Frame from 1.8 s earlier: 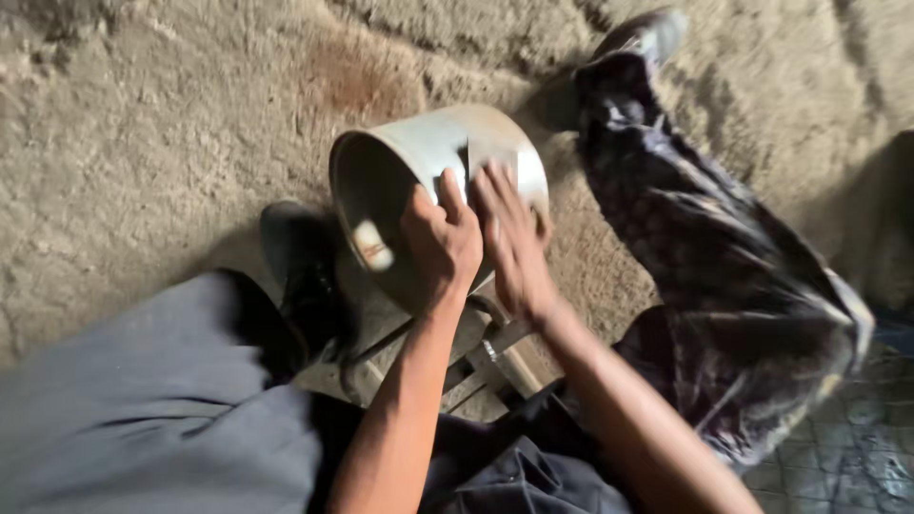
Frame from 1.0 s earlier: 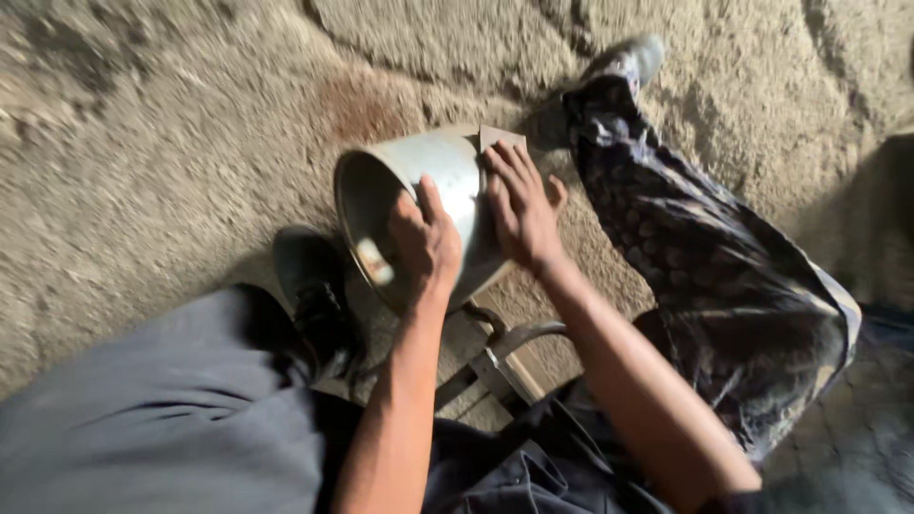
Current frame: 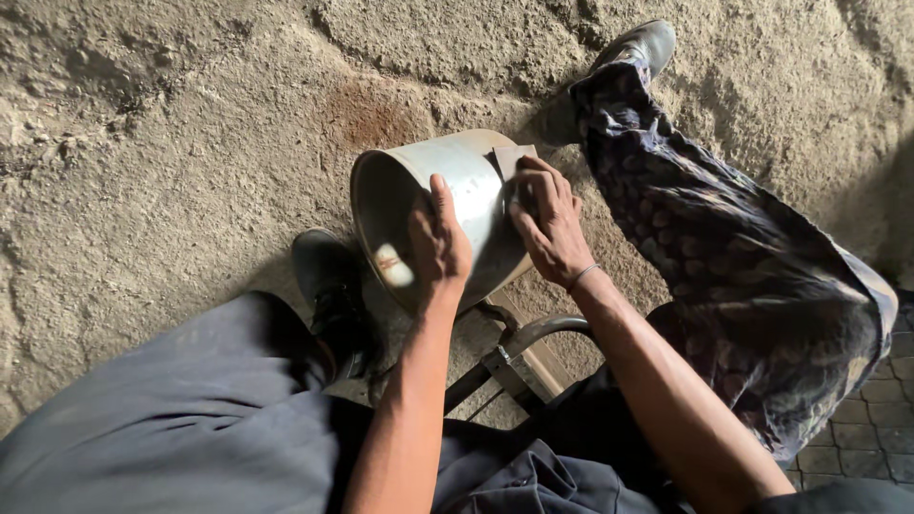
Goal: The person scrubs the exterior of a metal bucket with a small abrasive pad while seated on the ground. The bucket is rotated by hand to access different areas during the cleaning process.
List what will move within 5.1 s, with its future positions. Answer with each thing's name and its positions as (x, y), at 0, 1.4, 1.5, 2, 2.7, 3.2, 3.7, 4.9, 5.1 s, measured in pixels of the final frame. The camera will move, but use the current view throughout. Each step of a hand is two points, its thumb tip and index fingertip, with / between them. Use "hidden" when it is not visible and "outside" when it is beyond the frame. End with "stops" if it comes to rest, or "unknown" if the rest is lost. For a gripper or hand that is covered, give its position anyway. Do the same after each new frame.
small abrasive pad: (517, 166) (514, 176) (471, 209) (511, 158) (528, 145) (473, 191) (527, 176) (518, 161) (520, 165)
left hand: (435, 178)/(451, 207) (436, 184)/(446, 188) (426, 186)/(440, 190) (425, 196)/(432, 185) (435, 190)/(438, 179) (437, 200)/(440, 184) (447, 221)/(447, 205) (443, 199)/(451, 196) (451, 196)/(454, 185)
right hand: (510, 208)/(517, 172) (500, 226)/(489, 178) (486, 249)/(469, 200) (511, 218)/(495, 183) (524, 194)/(509, 165) (499, 227)/(479, 193) (521, 231)/(507, 197) (524, 203)/(514, 165) (520, 211)/(518, 173)

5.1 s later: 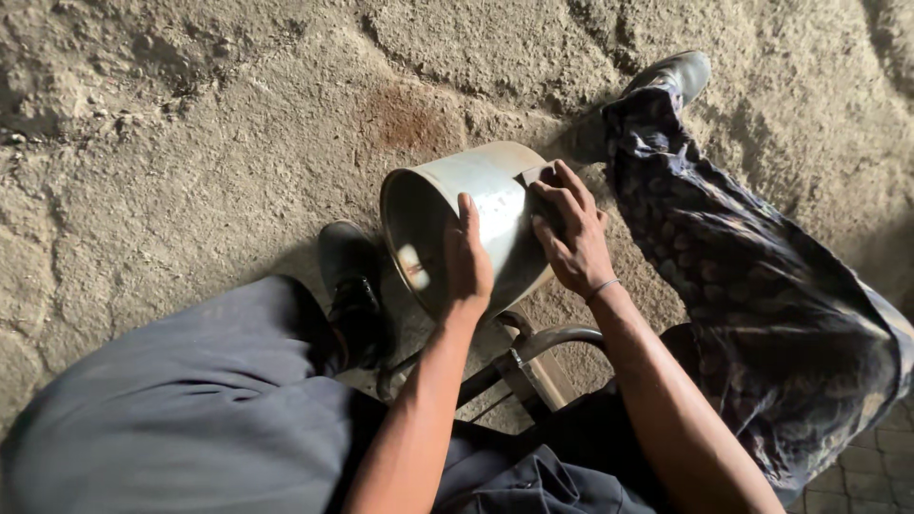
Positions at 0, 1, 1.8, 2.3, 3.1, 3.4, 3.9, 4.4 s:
small abrasive pad: (538, 181) (490, 215) (525, 162) (532, 155) (542, 144) (489, 193) (474, 208) (459, 212)
left hand: (467, 207)/(470, 197) (454, 214)/(451, 225) (455, 222)/(452, 257) (450, 214)/(451, 247) (454, 213)/(452, 241) (447, 215)/(444, 237) (433, 210)/(442, 231) (421, 200)/(428, 223)
right hand: (535, 227)/(536, 189) (468, 246)/(471, 213) (520, 167)/(530, 156) (508, 187)/(518, 162) (536, 137)/(538, 136) (490, 206)/(487, 186) (478, 230)/(469, 207) (461, 235)/(455, 205)

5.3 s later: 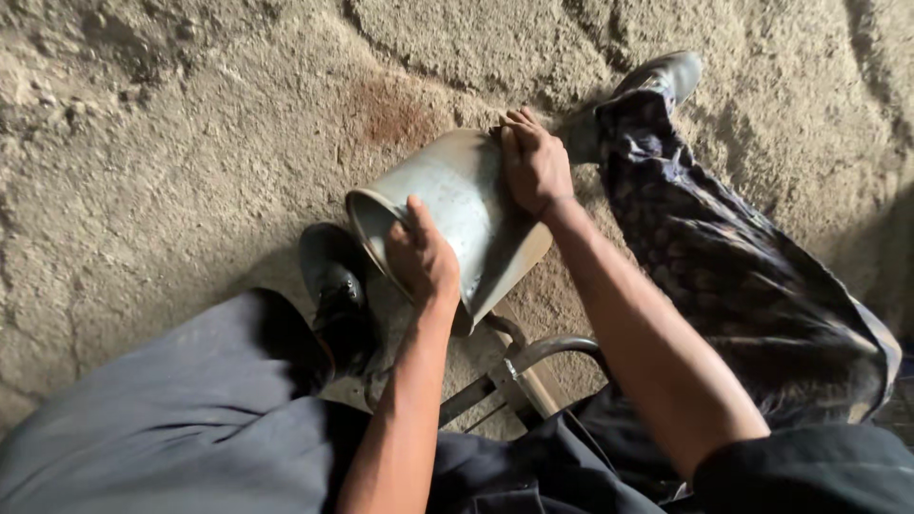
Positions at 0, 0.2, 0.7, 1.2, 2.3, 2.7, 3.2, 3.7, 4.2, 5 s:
metal bucket: (451, 224) (449, 226) (449, 225) (441, 224) (448, 228) (460, 229) (461, 234) (454, 233) (458, 232) (467, 242)
small abrasive pad: (507, 137) (470, 218) (501, 205) hidden hidden (505, 136) (505, 149) (490, 162) (501, 159) (518, 154)
left hand: (411, 194)/(422, 225) (406, 202)/(422, 227) (409, 203)/(420, 229) (408, 197)/(423, 226) (423, 200)/(438, 233) (442, 202)/(446, 231) (459, 212)/(459, 247) (448, 220)/(450, 249) (460, 237)/(448, 217) (485, 245)/(475, 239)
right hand: (508, 132)/(505, 117) (474, 241)/(471, 206) (496, 222)/(503, 190) (494, 186)/(490, 153) (482, 189)/(477, 155) (508, 132)/(502, 123) (506, 146)/(499, 133) (494, 169)/(487, 152) (498, 206)/(492, 177) (514, 155)/(509, 138)

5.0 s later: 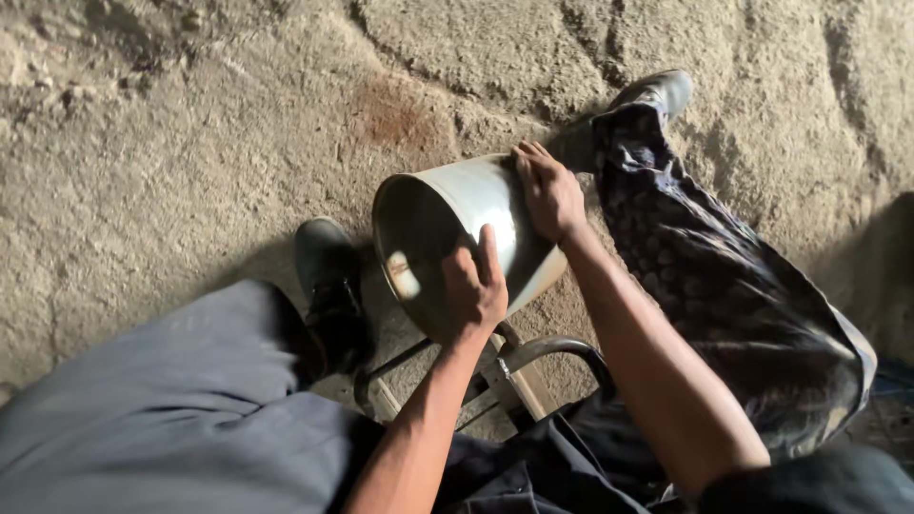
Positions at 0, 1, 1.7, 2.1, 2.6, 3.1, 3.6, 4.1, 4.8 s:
metal bucket: (468, 246) (459, 233) stops
small abrasive pad: (523, 161) (513, 149) (512, 165) (504, 153) (500, 167) (485, 187) (476, 210) (485, 215) (498, 169)
left hand: (487, 250)/(476, 243) (449, 212)/(443, 211) (443, 204)/(454, 233) (455, 210)/(448, 216) (449, 202)/(456, 237) (441, 212)/(446, 232) (444, 211)/(448, 230) (452, 208)/(459, 231) (445, 214)/(439, 231)
right hand: (519, 162)/(514, 146) (517, 143)/(509, 129) (510, 178)/(506, 152) (502, 156)/(493, 140) (500, 181)/(494, 155) (491, 210)/(487, 176) (483, 241)/(482, 203) (489, 243)/(487, 208) (499, 190)/(495, 162)

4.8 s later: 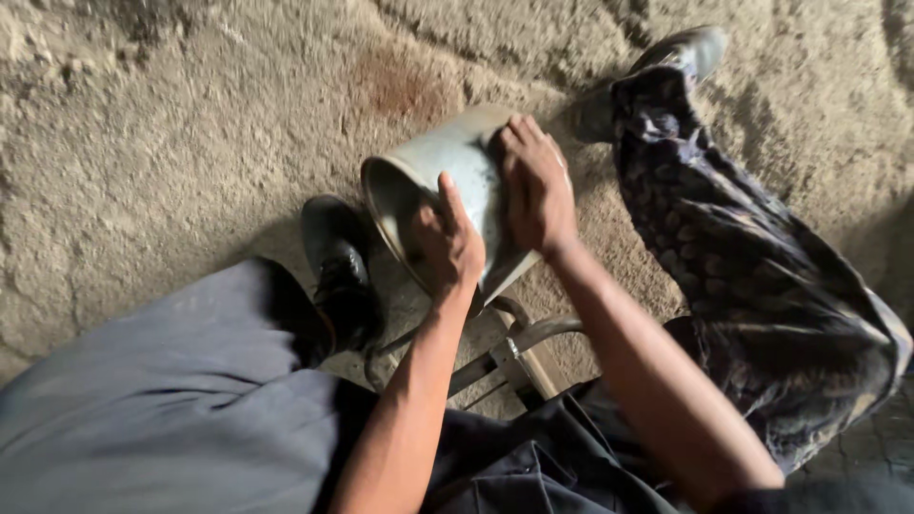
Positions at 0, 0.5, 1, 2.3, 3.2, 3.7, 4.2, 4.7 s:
metal bucket: (463, 204) (470, 204) (472, 204) (468, 203) (476, 208) (473, 207) (477, 210) (482, 215)
small abrasive pad: (507, 141) (499, 168) (495, 189) (516, 116) (503, 175) (493, 181) (505, 174) (537, 124)
left hand: (452, 190)/(447, 208) (470, 200)/(454, 174) (464, 187)/(468, 211) (462, 168)/(453, 177) (489, 180)/(489, 195) (468, 175)/(471, 204) (487, 181)/(487, 211) (504, 195)/(503, 232)
right hand: (508, 164)/(504, 134) (517, 196)/(503, 162) (499, 230)/(494, 189) (530, 121)/(520, 99) (511, 212)/(505, 176) (495, 222)/(491, 186) (518, 214)/(511, 180) (548, 129)/(540, 115)

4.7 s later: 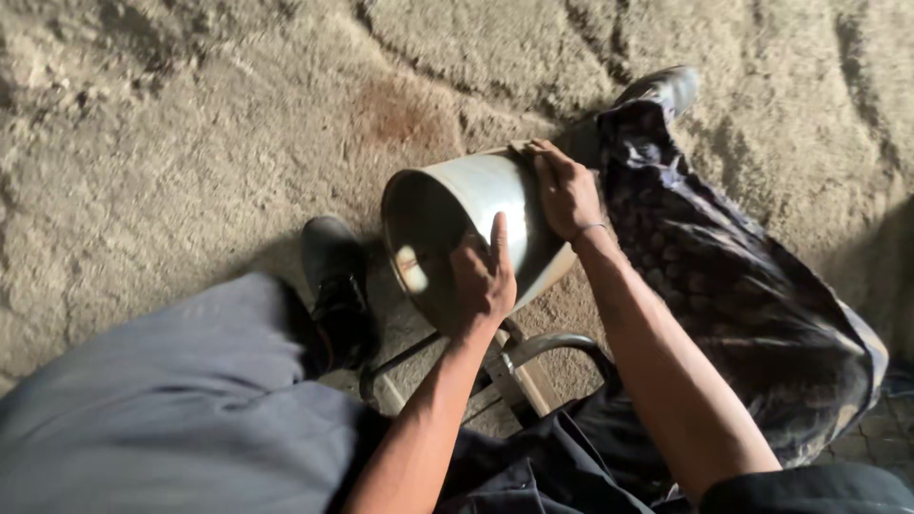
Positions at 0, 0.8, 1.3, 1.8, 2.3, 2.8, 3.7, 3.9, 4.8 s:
metal bucket: (477, 240) (458, 219) (432, 243) (424, 229) (434, 232) (480, 232) (457, 201) (451, 185) (454, 222)
small abrasive pad: (528, 156) (523, 172) (488, 204) (467, 233) (447, 243) (553, 210) (522, 195) (525, 187) (529, 188)
left hand: (499, 221)/(497, 256) (444, 236)/(450, 264) (405, 256)/(413, 265) (364, 213)/(369, 221) (373, 236)/(381, 245) (473, 265)/(470, 271) (430, 238)/(421, 240) (449, 236)/(447, 236) (394, 235)/(414, 236)
right hand: (538, 161)/(530, 148) (525, 202)/(526, 180) (487, 236)/(483, 216) (475, 260)/(470, 243) (439, 267)/(436, 245) (546, 219)/(548, 196) (509, 224)/(511, 198) (515, 216)/(519, 194) (525, 200)/(533, 171)

